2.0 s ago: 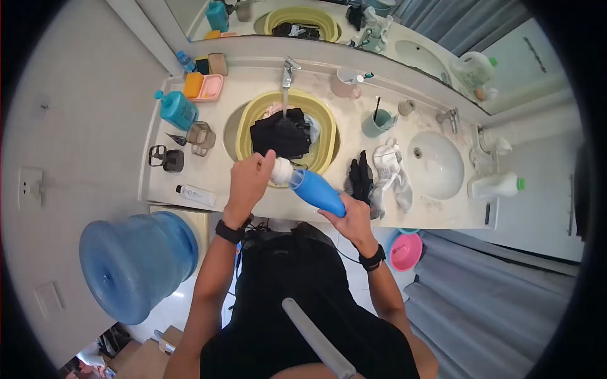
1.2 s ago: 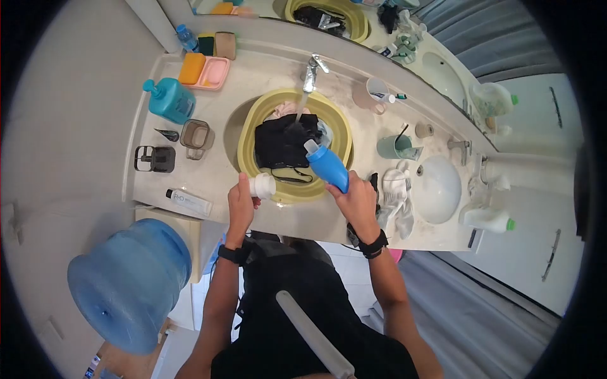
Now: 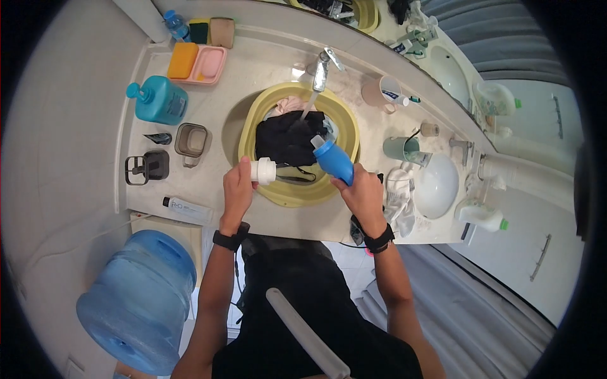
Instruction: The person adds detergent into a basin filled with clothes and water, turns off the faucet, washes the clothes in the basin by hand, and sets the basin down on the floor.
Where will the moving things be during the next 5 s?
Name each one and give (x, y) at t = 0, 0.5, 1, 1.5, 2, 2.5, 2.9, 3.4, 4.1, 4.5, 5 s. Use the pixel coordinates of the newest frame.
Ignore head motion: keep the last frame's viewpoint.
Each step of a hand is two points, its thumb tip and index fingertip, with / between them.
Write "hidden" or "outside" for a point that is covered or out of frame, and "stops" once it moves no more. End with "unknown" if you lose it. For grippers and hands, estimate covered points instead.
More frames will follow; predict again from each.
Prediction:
blue detergent bottle: (335, 162) (333, 160) (332, 160) (332, 159) (332, 158) (332, 156) (335, 158) (337, 153) (335, 187) (337, 206) (345, 223)
white detergent cap: (264, 171) (261, 168) (261, 167) (260, 167) (261, 166) (263, 164) (264, 162) (266, 164) (287, 161) (317, 188) (324, 211)
left hand: (244, 157)/(257, 175) (243, 154)/(254, 174) (244, 153)/(252, 172) (244, 152)/(251, 170) (245, 151)/(251, 168) (248, 149)/(253, 165) (250, 148)/(252, 163) (253, 150)/(254, 164) (273, 148)/(277, 157) (315, 186)/(312, 175) (321, 210)/(317, 185)
right hand: (335, 181)/(353, 176) (333, 179)/(350, 173) (332, 177)/(349, 172) (332, 177)/(349, 171) (333, 175)/(349, 169) (334, 173)/(350, 166) (336, 174)/(351, 167) (339, 170)/(355, 164) (335, 206)/(351, 203) (336, 224)/(348, 216) (342, 239)/(354, 230)

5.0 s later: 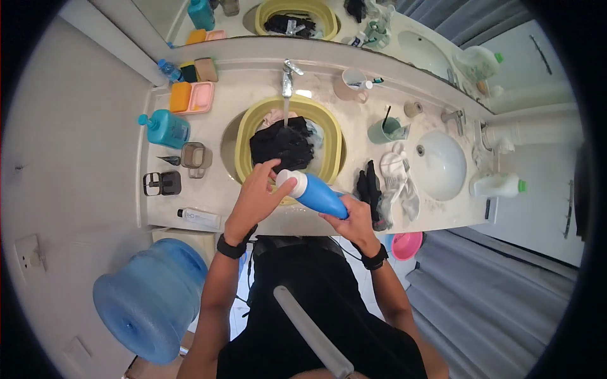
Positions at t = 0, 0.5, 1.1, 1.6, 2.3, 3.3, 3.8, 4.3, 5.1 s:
blue detergent bottle: (322, 197) (316, 200) (301, 183) (102, 117) (134, 122) (145, 116) stops
white detergent cap: (292, 184) (282, 194) (252, 189) (78, 176) (112, 135) (129, 119) stops
left hand: (289, 184)/(284, 164) (280, 198)/(272, 186) (261, 205)/(248, 177) (75, 171)/(79, 170) (116, 127)/(111, 138) (129, 146)/(140, 143) (229, 346)/(277, 326) (228, 361)/(257, 332) (270, 338)/(296, 330)
right hand: (323, 213)/(334, 204) (319, 218)/(331, 209) (304, 205)/(313, 184) (299, 183)/(299, 173) (286, 204)/(284, 199) (312, 202)/(311, 197) (328, 135)/(327, 131) (334, 166)/(334, 161) (327, 115)/(326, 112)

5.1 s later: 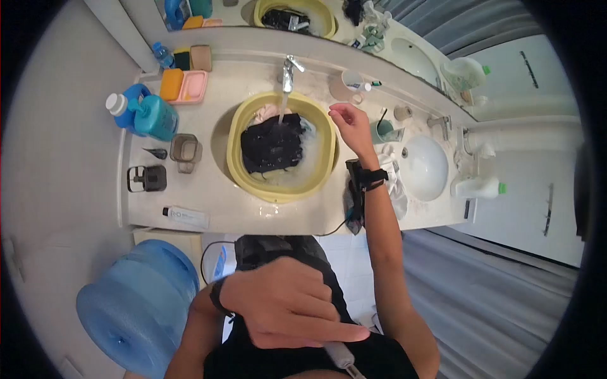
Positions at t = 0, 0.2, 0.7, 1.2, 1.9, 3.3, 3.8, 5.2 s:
light blue garment: (307, 130) (307, 130) (307, 130) (307, 130) (307, 130) (307, 130) (307, 130) (277, 137)
pale pink garment: (266, 114) (266, 114) (266, 114) (266, 114) (266, 114) (272, 116) (287, 134) hidden
left hand: (322, 345)/(347, 331) (343, 304)/(364, 296) (363, 251)/(382, 232) (371, 228)/(396, 197) (355, 225)/(376, 231) (290, 260)/(322, 240) (292, 255)/(325, 246) (282, 225)/(311, 201)
right hand: (332, 113)/(330, 110) (316, 90)/(318, 83) (295, 77)/(296, 73) (294, 80)/(296, 70) (293, 73)/(294, 71) (284, 133)/(280, 121) (293, 154)/(294, 142) (281, 156)/(288, 127)

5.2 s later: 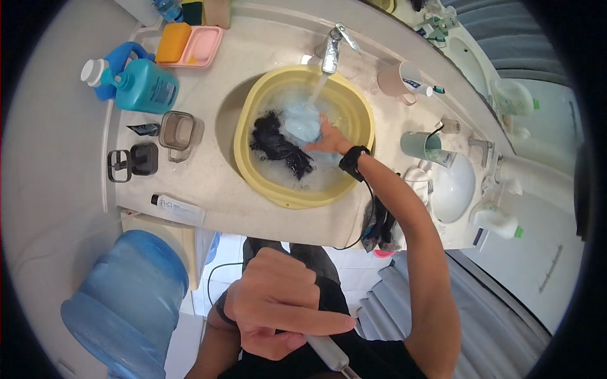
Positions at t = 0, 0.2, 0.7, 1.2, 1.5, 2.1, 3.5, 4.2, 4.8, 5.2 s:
light blue garment: (302, 121) (310, 128) (315, 132) (340, 140) (320, 133) (306, 138) (311, 135) (304, 139) (322, 122) (324, 131)
left hand: (301, 332)/(353, 317) (300, 340)/(353, 326) (302, 347)/(346, 327) outside/(332, 368) outside/(319, 363) (257, 335)/(303, 311) (285, 338)/(324, 305) (268, 304)/(297, 289) (289, 160)/(292, 148) (321, 154)/(307, 112)
right hand: (304, 148)/(317, 112) (310, 143)/(311, 127) (329, 137)/(335, 131) (382, 121)/(369, 126) (350, 110)/(341, 109) (301, 158)/(303, 125) (317, 142)/(316, 120) (311, 164)/(308, 121) (344, 164)/(340, 150) (359, 221)/(358, 194)

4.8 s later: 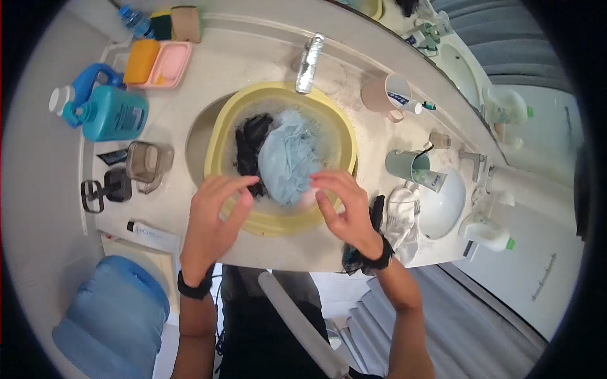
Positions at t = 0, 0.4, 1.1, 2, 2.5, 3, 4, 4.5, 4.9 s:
black garment: (250, 145) (250, 145) (250, 145) (250, 145) (250, 145) (250, 145) (285, 192) (305, 195) (317, 170)
light blue garment: (288, 157) (303, 154) (301, 146) (300, 144) (304, 150) (335, 153) (351, 142) stops
left hand: (251, 204)/(255, 187) (298, 180)/(282, 134) (273, 176)/(274, 142) (269, 180)/(272, 151) (272, 195)/(276, 165) (282, 172)/(283, 157) (281, 207)/(262, 178) (280, 200)/(268, 177) (282, 156)/(271, 136)
right hand: (318, 198)/(312, 184) (328, 270)/(325, 247) (332, 284)/(335, 271) (379, 270)/(398, 237) (324, 316)/(331, 301) (335, 318)/(341, 306) (359, 315)/(365, 304) (374, 326)/(387, 325) (374, 335)/(387, 332)

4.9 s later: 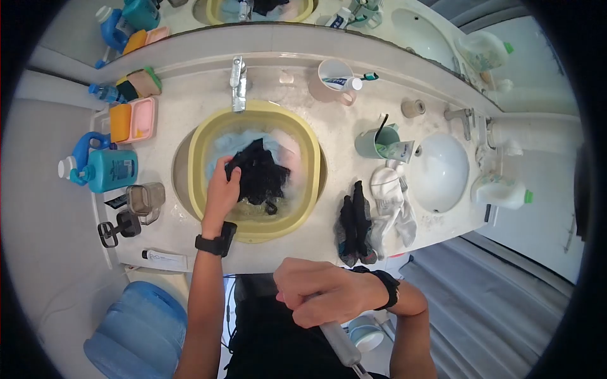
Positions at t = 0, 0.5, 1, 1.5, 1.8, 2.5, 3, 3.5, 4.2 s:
black garment: (258, 174) (264, 184) (243, 176) (270, 171) (282, 164) (282, 164) (282, 164) (276, 163) (267, 171)
light blue garment: (232, 147) (232, 147) (232, 147) (232, 147) (240, 164) (251, 191) (264, 176) stops
left hand: (241, 170)/(231, 155) (256, 182)/(241, 156) (241, 194)/(230, 174) (265, 199)/(256, 174) (273, 187)/(244, 145) (236, 178)/(219, 167) (299, 184)/(307, 168) (287, 190)/(283, 188) (239, 179)/(236, 164)
right hand: (294, 319)/(306, 317) (283, 303)/(296, 302) unknown

